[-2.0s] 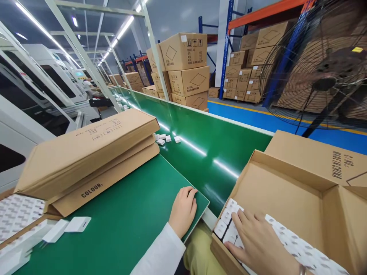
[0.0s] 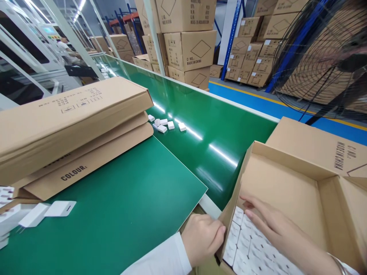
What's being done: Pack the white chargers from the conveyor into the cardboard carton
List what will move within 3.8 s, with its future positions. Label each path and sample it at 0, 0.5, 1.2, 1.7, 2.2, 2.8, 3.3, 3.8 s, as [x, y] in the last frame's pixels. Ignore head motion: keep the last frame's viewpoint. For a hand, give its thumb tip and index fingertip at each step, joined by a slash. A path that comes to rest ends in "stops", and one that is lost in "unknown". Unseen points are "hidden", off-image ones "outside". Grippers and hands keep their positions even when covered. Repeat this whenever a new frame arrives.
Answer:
left hand: [221, 226]/[218, 235] [223, 229]/[217, 237] [224, 231]/[217, 239] stops

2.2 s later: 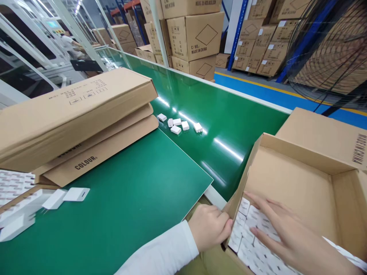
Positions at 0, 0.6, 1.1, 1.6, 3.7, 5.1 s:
left hand: [230, 221]/[223, 226] [230, 222]/[222, 226] [229, 221]/[222, 226] [230, 221]/[222, 226] [227, 213]/[222, 219] [196, 140]/[192, 141]
right hand: [256, 228]/[247, 194] [247, 252]/[253, 226] [264, 229]/[264, 224] [257, 212]/[248, 200] [259, 203]/[248, 194] unknown

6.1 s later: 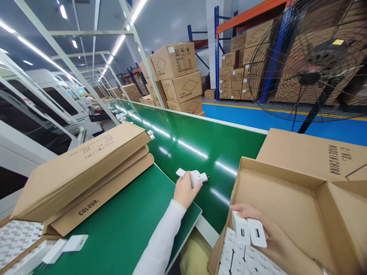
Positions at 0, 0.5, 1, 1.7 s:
pair of white chargers: [249, 231] [252, 245] [258, 213] hidden
pair of white chargers: [195, 179] [229, 253] [247, 208] hidden
left hand: [201, 185]/[195, 177] [231, 260]/[227, 234] [256, 222]/[245, 194] [219, 186]/[228, 183]
right hand: [244, 235]/[239, 217] [245, 248]/[237, 231] [262, 224]/[256, 211] [257, 206]/[256, 214]

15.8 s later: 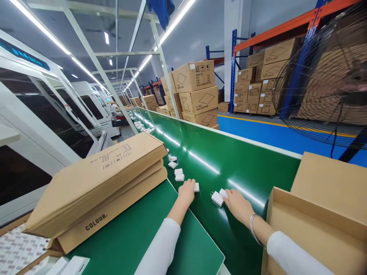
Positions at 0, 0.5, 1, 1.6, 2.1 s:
white charger: [196, 187] [184, 178] [206, 201] [214, 212] [220, 212]
bunch of white chargers: [220, 197] [217, 199] [219, 204] [222, 212] [232, 221]
left hand: [190, 190]/[194, 185] [182, 183]/[185, 178] [199, 208]/[204, 197] [213, 220]/[211, 210] [205, 216]/[212, 217]
right hand: [224, 196]/[225, 194] [216, 202]/[219, 199] [218, 203]/[220, 199] [218, 220]/[216, 201] [224, 216]/[222, 208]

